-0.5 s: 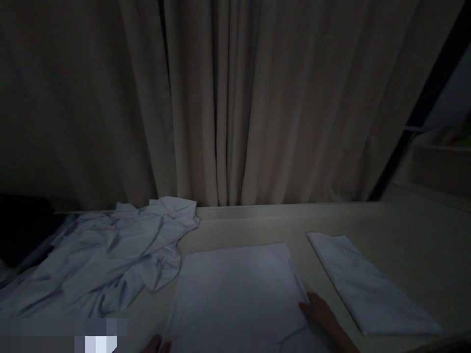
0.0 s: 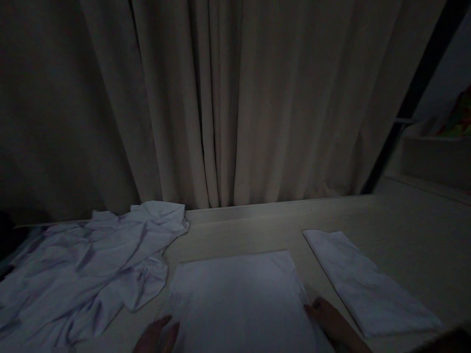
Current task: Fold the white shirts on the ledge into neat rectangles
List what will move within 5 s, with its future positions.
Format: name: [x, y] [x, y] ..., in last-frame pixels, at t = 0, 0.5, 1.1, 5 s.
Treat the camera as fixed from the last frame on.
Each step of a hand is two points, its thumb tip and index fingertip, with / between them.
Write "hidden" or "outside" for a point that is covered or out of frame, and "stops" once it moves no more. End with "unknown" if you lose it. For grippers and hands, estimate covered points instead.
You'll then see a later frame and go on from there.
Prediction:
white collared shirt: [237, 306] [231, 290] [213, 305] [236, 344]
right hand: [307, 305]/[311, 312] [300, 306]/[303, 289] [266, 301]/[257, 273] [290, 310]/[289, 312]

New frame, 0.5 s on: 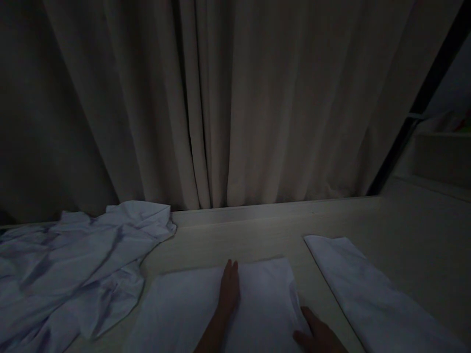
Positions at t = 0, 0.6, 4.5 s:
white collared shirt: [217, 312] [189, 340] outside
left hand: [236, 270]/[235, 263] [270, 277]/[260, 270] outside
right hand: [301, 335]/[304, 310] [257, 335]/[248, 294] [289, 345]/[287, 344]

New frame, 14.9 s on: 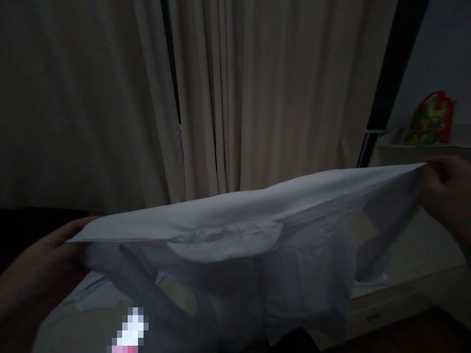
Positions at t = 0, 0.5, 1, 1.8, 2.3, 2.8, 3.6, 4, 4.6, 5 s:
white collared shirt: [239, 260] [245, 257] [249, 255] [242, 271] [242, 271] [244, 267] [248, 254] [245, 259] stops

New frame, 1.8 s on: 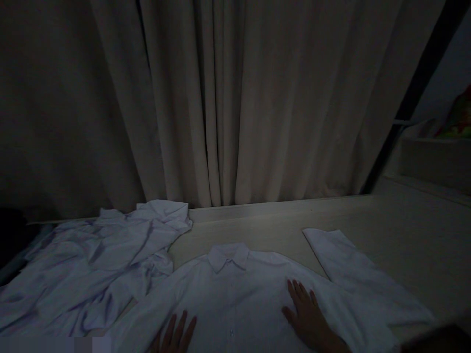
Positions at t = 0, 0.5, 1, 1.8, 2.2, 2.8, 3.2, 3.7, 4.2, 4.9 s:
white collared shirt: [234, 306] [234, 306] [238, 299] [245, 290] [240, 289] [237, 283] [237, 283] [236, 278] [252, 267] [243, 278]
right hand: [285, 310]/[289, 285] [362, 308]/[363, 309] [370, 313]/[378, 321] [377, 242]/[383, 246] [336, 247]/[334, 241] [281, 266]/[281, 252] [311, 271]/[314, 256] [365, 259]/[378, 264] [364, 205]/[368, 206] unknown

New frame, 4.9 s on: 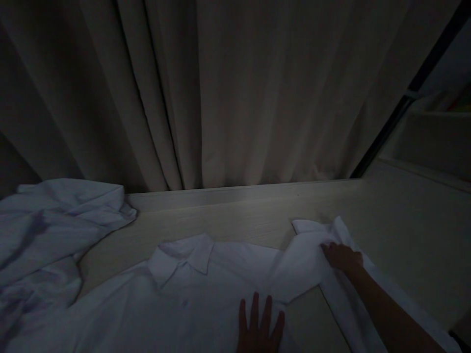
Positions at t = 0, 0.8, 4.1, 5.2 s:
white collared shirt: [187, 310] [186, 309] [191, 296] [185, 302]
narrow folded white garment: [357, 309] [369, 313] [375, 272] [375, 272]

